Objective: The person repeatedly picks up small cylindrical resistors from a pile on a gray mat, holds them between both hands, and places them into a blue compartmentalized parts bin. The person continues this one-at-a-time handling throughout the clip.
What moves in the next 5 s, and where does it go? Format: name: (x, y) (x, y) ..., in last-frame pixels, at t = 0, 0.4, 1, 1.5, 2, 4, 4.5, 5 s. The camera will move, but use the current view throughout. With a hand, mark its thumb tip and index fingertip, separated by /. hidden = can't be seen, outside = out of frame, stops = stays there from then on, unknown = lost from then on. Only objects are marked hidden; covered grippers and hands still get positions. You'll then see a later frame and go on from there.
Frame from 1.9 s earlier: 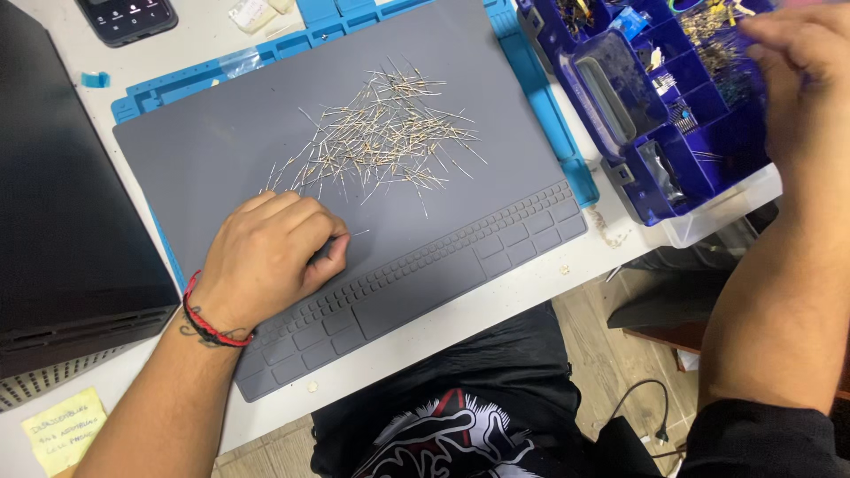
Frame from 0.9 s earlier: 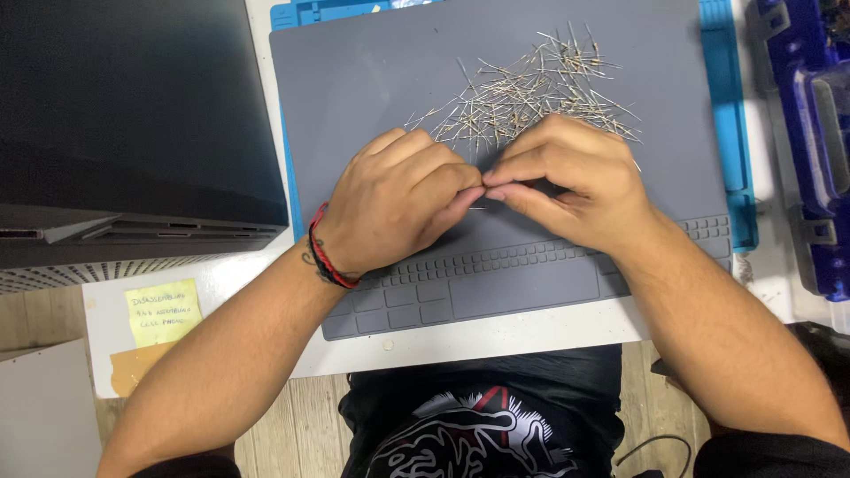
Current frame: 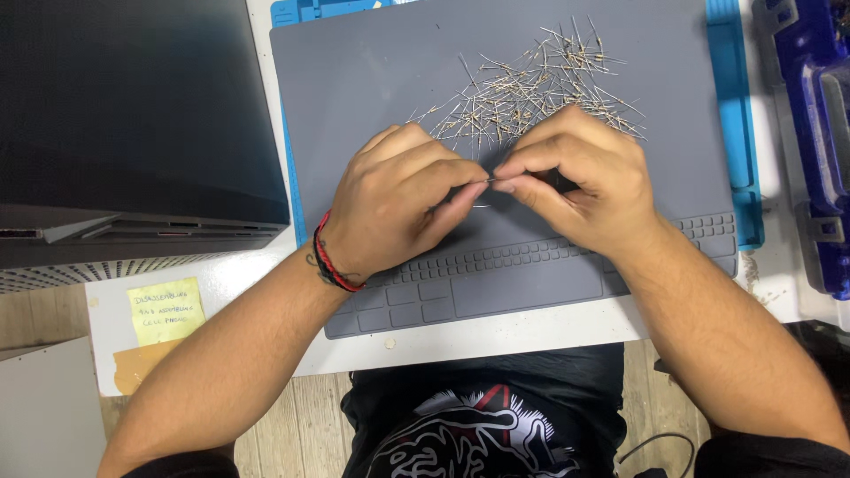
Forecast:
small beige resistor with wire leads: (490, 181) (490, 180) (479, 161) (492, 175) (494, 169) hidden hidden hidden
small beige resistor with wire leads: (471, 206) (471, 206) (471, 206) (471, 206) (471, 206) (490, 200) (481, 155) (487, 171)
left hand: (481, 187)/(481, 187) (480, 187)/(480, 187) (472, 168)/(471, 175) (481, 185)/(485, 180) (478, 176)/(486, 172) (484, 207)/(473, 208) (468, 168)/(481, 179) (481, 183)/(488, 198)
right hand: (497, 182)/(500, 178) (498, 184)/(504, 179) (529, 167)/(546, 143) (492, 189)/(510, 181) (504, 176)/(523, 177) outside (494, 168)/(489, 157) (497, 171)/(494, 174)

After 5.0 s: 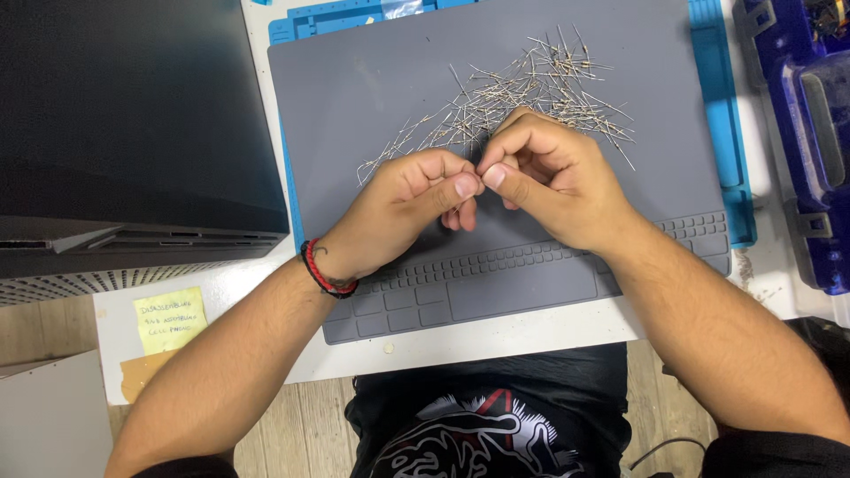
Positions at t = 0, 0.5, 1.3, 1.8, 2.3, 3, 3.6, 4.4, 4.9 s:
small beige resistor with wire leads: (479, 177) (522, 134) (527, 118) hidden hidden hidden hidden hidden hidden
left hand: (473, 188)/(481, 203) (471, 187)/(478, 202) (469, 185)/(476, 186) (417, 147)/(428, 124) (423, 170)/(418, 164) (412, 161)/(409, 168) (456, 173)/(460, 170) (468, 176)/(454, 174) (460, 166)/(453, 172)
right hand: (488, 176)/(486, 179) (528, 138)/(524, 131) (531, 129)/(543, 121) (837, 116)/outside unknown

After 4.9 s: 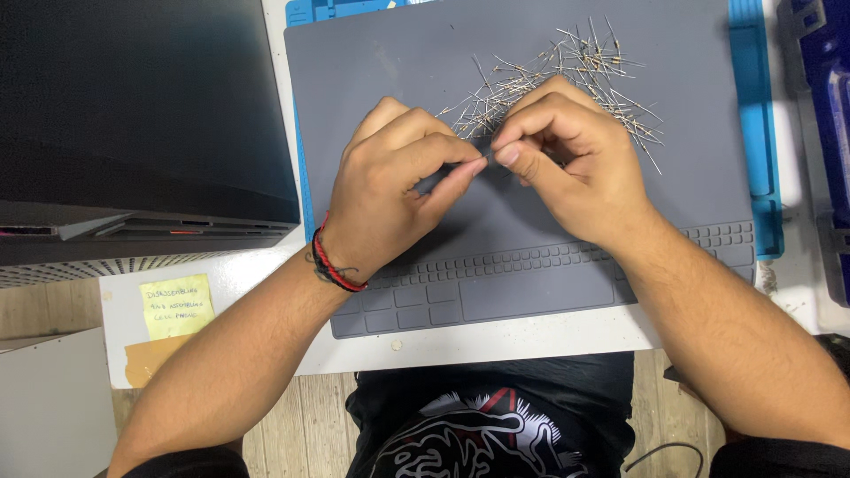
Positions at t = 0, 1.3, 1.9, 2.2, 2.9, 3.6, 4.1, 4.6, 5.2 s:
small reddish resistor with wire leads: (490, 157) (491, 163) (489, 167) (489, 166) (498, 172) hidden hidden hidden hidden
left hand: (484, 164)/(477, 169) (482, 175)/(485, 179) (480, 182)/(485, 185) (478, 179)/(481, 184) (481, 188)/(495, 183) (432, 145)/(456, 131) (413, 198)/(385, 214) (440, 194)/(427, 196) (477, 175)/(478, 188)
right hand: (504, 147)/(503, 148) (488, 166)/(517, 164) (489, 167)/(519, 169) (490, 170)/(519, 170) (498, 181)/(514, 173) (731, 93)/(807, 64) outside outside (489, 175)/(490, 165)

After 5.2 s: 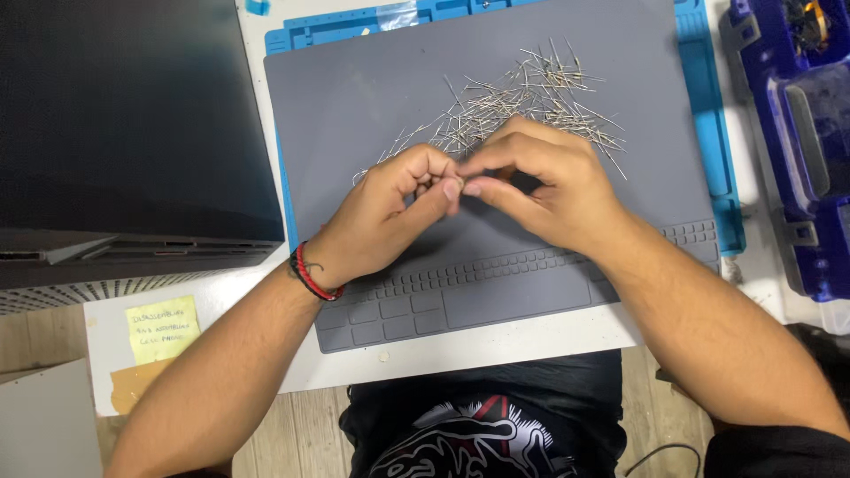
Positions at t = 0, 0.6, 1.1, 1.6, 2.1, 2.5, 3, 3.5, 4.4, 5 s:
small beige resistor with wire leads: (460, 181) (464, 183) (471, 176) (471, 180) (470, 181) (468, 178) (466, 185) (467, 183) (474, 187) (520, 132)
left hand: (454, 190)/(457, 202) (458, 184)/(454, 164) (459, 186)/(460, 188) (471, 196)/(456, 183) (460, 191)/(461, 191) (455, 181)/(457, 183) (438, 170)/(456, 191) (454, 180)/(457, 188) (475, 196)/(466, 192) (463, 181)/(457, 179)
right hand: (466, 189)/(467, 179) (468, 189)/(471, 182) (473, 184)/(482, 175) (476, 185)/(477, 171) (478, 181)/(480, 178) (475, 185)/(478, 180) (471, 193)/(472, 186) (474, 193)/(476, 182) (480, 190)/(483, 187) (529, 138)/(538, 135)

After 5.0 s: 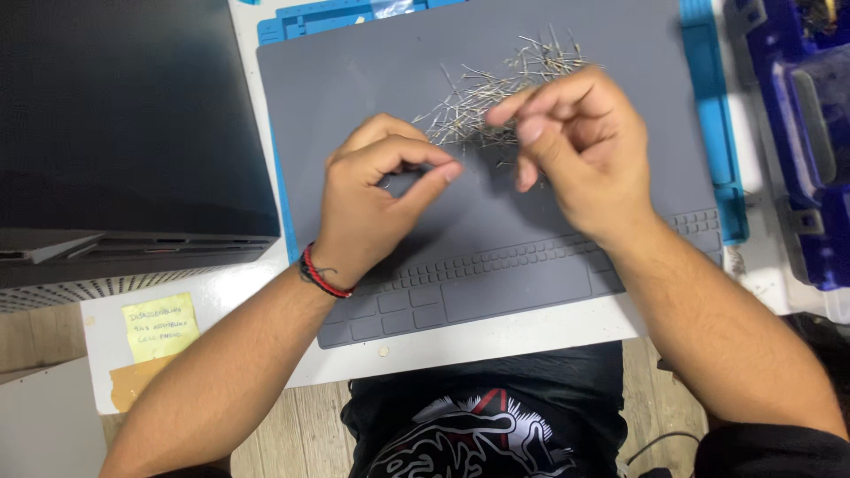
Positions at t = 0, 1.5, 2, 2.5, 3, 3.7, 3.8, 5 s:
small beige resistor with wire leads: hidden hidden hidden hidden (446, 150) (461, 158) (461, 157) (456, 163)
left hand: (459, 172)/(453, 170) (348, 151)/(372, 82) (385, 167)/(371, 159) (389, 167)/(373, 184) (439, 164)/(439, 169) (452, 178)/(456, 181) (452, 179)/(455, 182) (458, 175)/(449, 178)
right hand: (525, 128)/(534, 124) (818, 163)/(827, 91) (473, 127)/(461, 124) (488, 111)/(477, 109) (461, 162)/(452, 139) (478, 146)/(471, 148) (477, 147)/(470, 149) (461, 166)/(457, 160)

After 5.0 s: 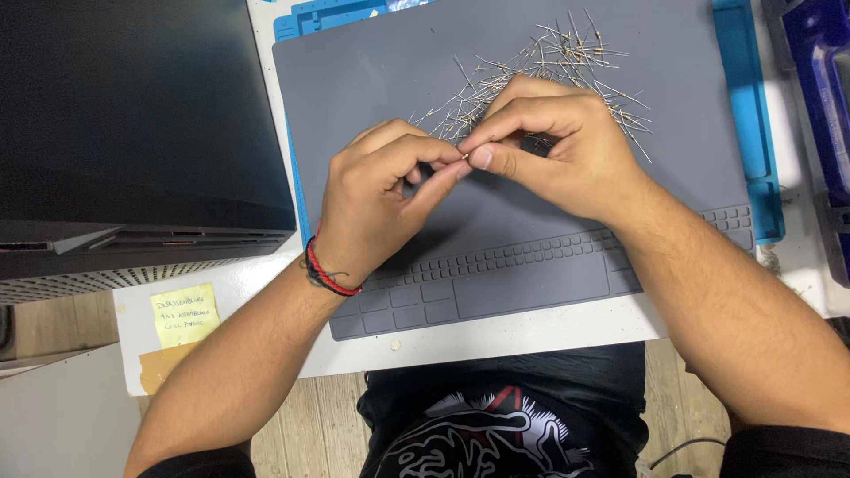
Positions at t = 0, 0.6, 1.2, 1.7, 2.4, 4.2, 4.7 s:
small beige resistor with wire leads: (465, 157) (467, 155) (463, 149) (467, 156) (535, 79) hidden hidden
left hand: (467, 169)/(457, 171) (468, 171)/(458, 171) (468, 168)/(453, 159) (472, 174)/(461, 174) (465, 169)/(460, 171) (371, 143)/(410, 93) (355, 207)/(363, 213)
right hand: (470, 159)/(466, 154) (475, 150)/(475, 148) (493, 132)/(486, 113) (472, 152)/(472, 154) (527, 98)/(524, 89) (746, 171)/(705, 140) (512, 120)/(480, 128)

